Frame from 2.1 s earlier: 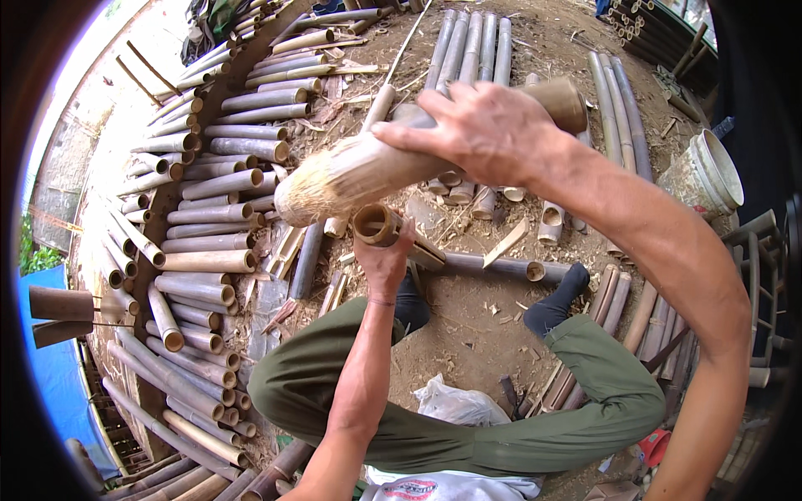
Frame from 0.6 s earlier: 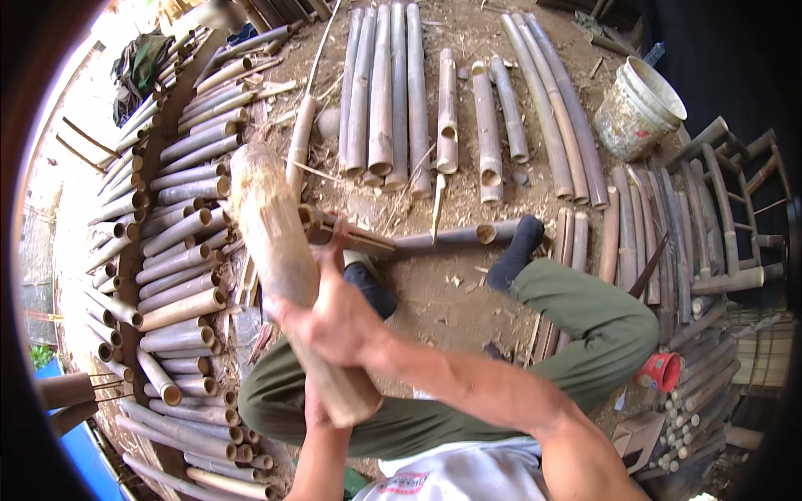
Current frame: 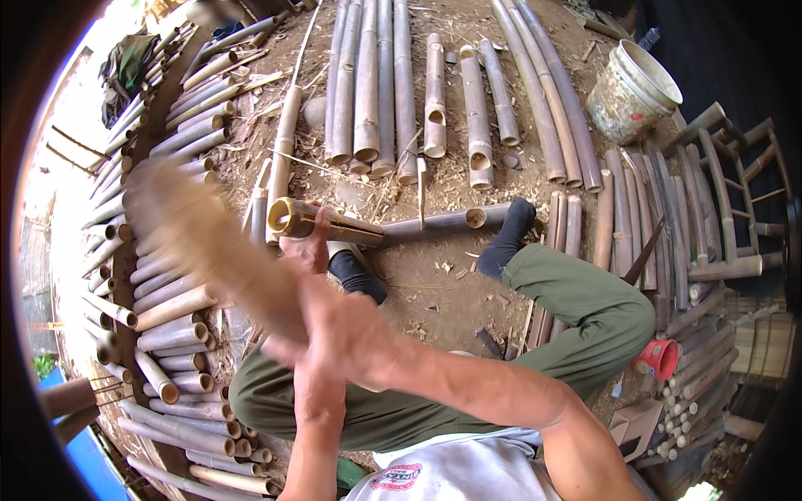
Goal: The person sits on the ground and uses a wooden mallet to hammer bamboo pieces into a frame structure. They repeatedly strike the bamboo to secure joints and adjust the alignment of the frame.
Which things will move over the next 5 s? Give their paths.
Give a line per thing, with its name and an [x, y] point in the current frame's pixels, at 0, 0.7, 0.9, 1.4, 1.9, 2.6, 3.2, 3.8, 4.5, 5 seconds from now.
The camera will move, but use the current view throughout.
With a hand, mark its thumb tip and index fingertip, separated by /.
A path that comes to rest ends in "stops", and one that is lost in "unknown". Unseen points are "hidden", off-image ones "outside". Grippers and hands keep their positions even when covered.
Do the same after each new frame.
wooden club mallet: [238, 269] [430, 286] [426, 302] [440, 308] [445, 307] [456, 331] [458, 328] [605, 246] [647, 130] [642, 141]
short slit bamboo tube: [258, 219] [258, 219] [251, 239] [251, 244] [204, 36] [531, 213] [532, 155] [532, 164] [545, 168] [544, 168]
left hand: [315, 267]/[320, 254] [323, 268]/[311, 263] [265, 273]/[257, 277] [267, 282]/[254, 281] [116, 127]/[112, 115] [516, 203]/[500, 152] [547, 167]/[520, 135] [551, 188]/[538, 152] [559, 191]/[551, 159] [558, 185]/[547, 153]
right hand: [280, 342]/[298, 257] [458, 334]/[464, 285] [465, 333]/[470, 297] [466, 343]/[476, 311] [460, 341]/[470, 309] [460, 352]/[459, 322] [462, 354]/[463, 323] [631, 329]/[637, 274] [627, 206]/[659, 156] [616, 212]/[651, 161]

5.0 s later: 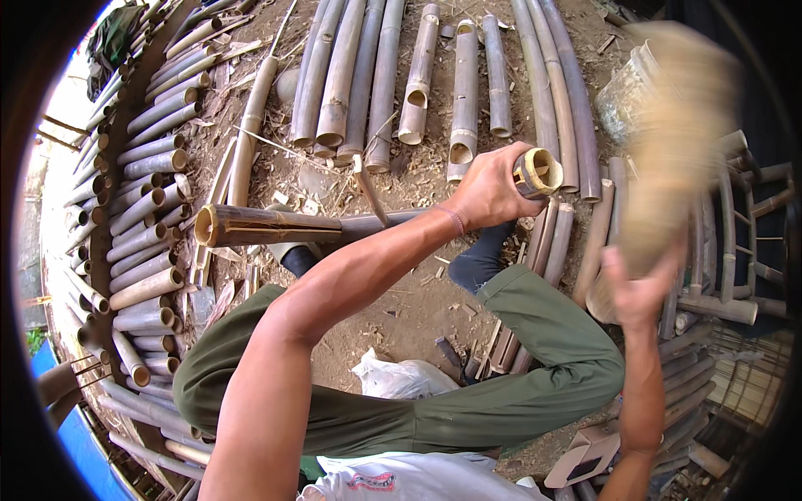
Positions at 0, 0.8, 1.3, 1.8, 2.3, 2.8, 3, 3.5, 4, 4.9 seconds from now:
wooden club mallet: [664, 175] [590, 255] [408, 318] stops
short slit bamboo tube: [269, 227] [269, 227] [269, 227] [283, 239] [282, 245] [281, 242] [284, 235] [285, 204] stops
short slit bamboo tube: [526, 182] [509, 175] [487, 194] stops
brown bamboo pole with holes: [420, 74] [420, 74] [420, 74] [420, 74] [417, 68] [465, 78] [514, 38] [343, 14] [332, 114] [342, 141]
left hand: [542, 203]/[534, 160] [525, 196]/[509, 151] [251, 193]/[240, 172] [246, 223]/[241, 228] [238, 247]/[236, 244] [241, 233]/[237, 231] [245, 215]/[234, 200] [222, 49]/[298, 42] [254, 199]/[259, 127] [237, 217]/[224, 177]
right hand: [609, 252]/[668, 198] [544, 307]/[602, 261] [424, 333]/[414, 300] [495, 225]/[498, 220] [403, 136]/[429, 131] [490, 104]/[478, 122] [553, 117]/[565, 104] [412, 285]/[414, 200] [443, 151]/[379, 42] [429, 147]/[383, 90]

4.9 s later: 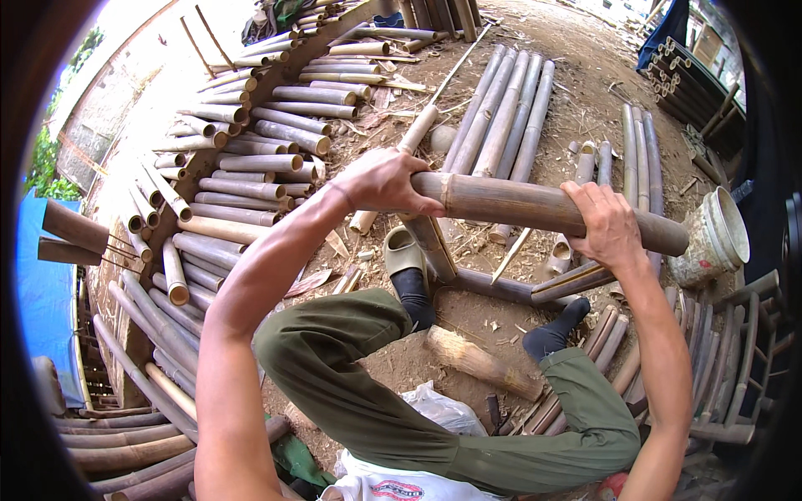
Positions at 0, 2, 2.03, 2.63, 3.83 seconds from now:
brown bamboo pole with holes: [520, 204] [530, 159] [530, 159] [520, 166] [544, 155]
thin bamboo stick: [511, 254] [511, 254] [511, 254] [511, 254] [526, 233]
left hand: [431, 215]/[420, 181] [446, 170]/[460, 130] [445, 168]/[458, 130] [470, 158]/[458, 134] [554, 177]/[529, 153]
right hand: [571, 232]/[566, 185] [518, 180]/[542, 157] [523, 164]/[549, 145] [568, 150]/[578, 178] [494, 165]/[511, 147]

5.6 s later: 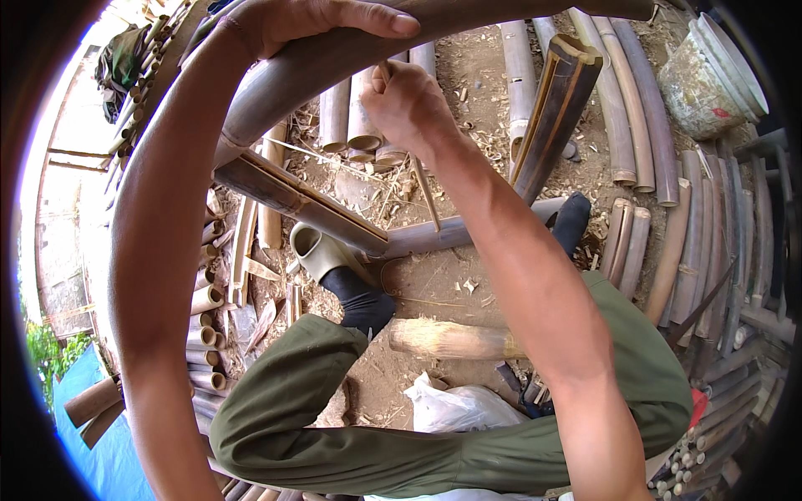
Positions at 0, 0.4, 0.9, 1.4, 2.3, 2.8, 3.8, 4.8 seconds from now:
wooden club mallet: [461, 341] [461, 341] [474, 343] [551, 312] [491, 245] [639, 70] [445, 85] [564, 300]
short slit bamboo tube: [301, 203] [301, 203] [301, 203] [301, 203] [327, 329] [314, 308] [278, 244] [278, 244]
short slit bamboo tube: [551, 119] [551, 119] [551, 119] [551, 119] [576, 344] [570, 315] [623, 155] [623, 155]
brown bamboo pole with holes: [370, 38] [369, 47] [421, 36] [452, 136] [450, 450] [455, 397] [358, 104] [374, 61]
thin bamboo stick: [416, 169] [414, 175] [413, 180] [413, 180] [435, 357] [429, 292] [421, 194] [421, 194]
left hand: [419, 20]/[390, 23] [417, 45]/[387, 29] [370, 107]/[373, 57] [365, 242]/[377, 131] [373, 439]/[371, 414] [363, 411]/[347, 375] [324, 123]/[318, 103] [581, 89]/[509, 6]
right hand: [375, 98]/[379, 108] [351, 103]/[371, 106] [471, 372]/[481, 322] [560, 386]/[576, 319] [599, 258]/[577, 190] [699, 170]/[710, 87] [337, 54]/outside [515, 327]/[575, 273]

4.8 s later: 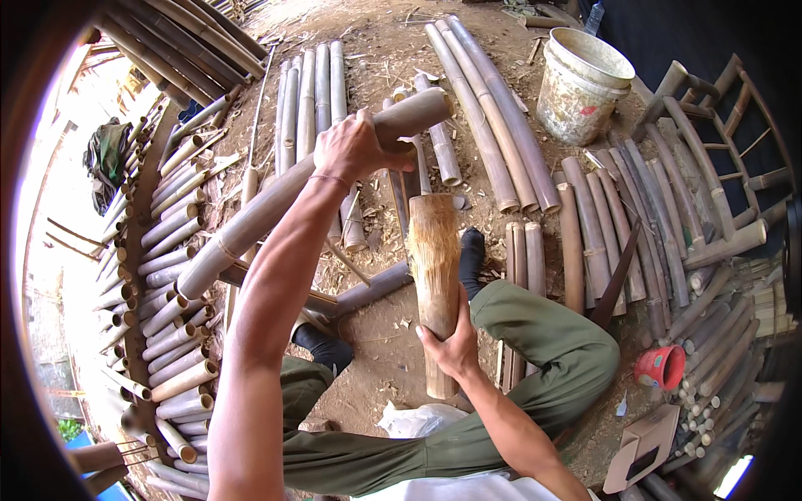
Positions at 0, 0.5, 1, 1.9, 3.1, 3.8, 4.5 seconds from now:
wooden club mallet: [436, 291] [442, 288] [462, 125] [415, 152] [244, 220] [231, 238] [407, 358]
brown bamboo pole with holes: [301, 182] [304, 180] [309, 179] [314, 201] [279, 214] [282, 216] [307, 207]
left hand: [411, 163]/[366, 127] [402, 165]/[368, 127] [408, 163]/[373, 129] [270, 255]/[260, 239] [237, 280]/[212, 241] [239, 281]/[212, 240] [237, 282]/[227, 253]
right hand: [420, 324]/[458, 279] [425, 329]/[466, 282] [434, 114]/[463, 74] [432, 140]/[450, 104] [292, 198]/[316, 122] [289, 212]/[305, 138] [446, 375]/[429, 338]

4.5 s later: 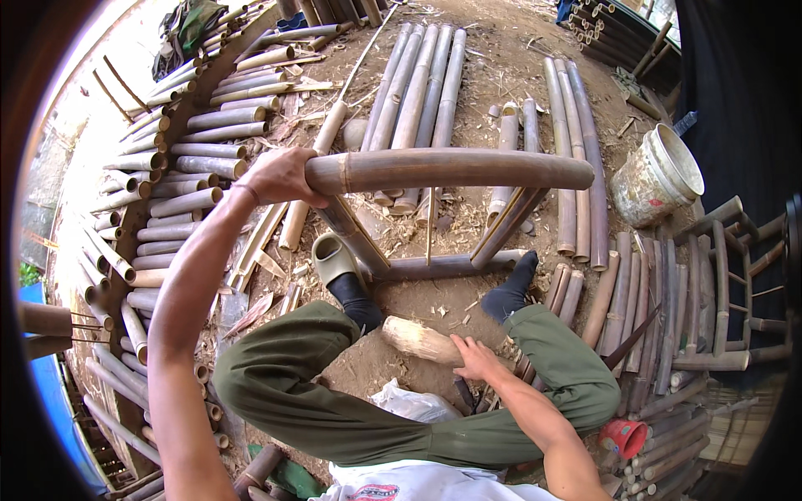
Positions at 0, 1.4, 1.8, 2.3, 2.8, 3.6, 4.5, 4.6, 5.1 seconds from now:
wooden club mallet: [432, 344] [305, 151] [329, 158] [424, 340] [444, 370] [444, 370] [425, 268] [418, 268] [504, 288]
short slit bamboo tube: [355, 238] [355, 238] [355, 238] [349, 241] [481, 280] [613, 209] [473, 206] [471, 203] hidden
short slit bamboo tube: [508, 227] [508, 227] [504, 222] [499, 217] [348, 149] [386, 226] [329, 228] [329, 230] [339, 238]
gray bamboo pole with holes: [429, 267] [429, 267] [429, 267] [423, 265] [409, 216] [506, 249] [396, 260] [364, 263] [416, 265]
brown bamboo pole with holes: [432, 168] [389, 164] [412, 167] [421, 157] [435, 171] [510, 135] [391, 149] [390, 148] [407, 159]
thin bamboo stick: [430, 225] [430, 225] [430, 225] [425, 221] [431, 221] [498, 210] [396, 189] [396, 192] [415, 228]
left hand: [325, 204]/[320, 170] [268, 161]/[279, 166] [270, 163]/[283, 167] [265, 170]/[269, 163] [323, 14]/outside [397, 202]/[411, 135] [339, 167]/[343, 139] [339, 166]/[341, 140] [348, 187]/[354, 148]
right hand: [455, 373]/[453, 334] [314, 141]/[363, 94] [337, 159]/[372, 105] [432, 370]/[444, 328] [505, 306]/[534, 221] [449, 295]/[471, 258] [429, 325]/[453, 281] [427, 306]/[452, 264] [488, 355]/[516, 297]

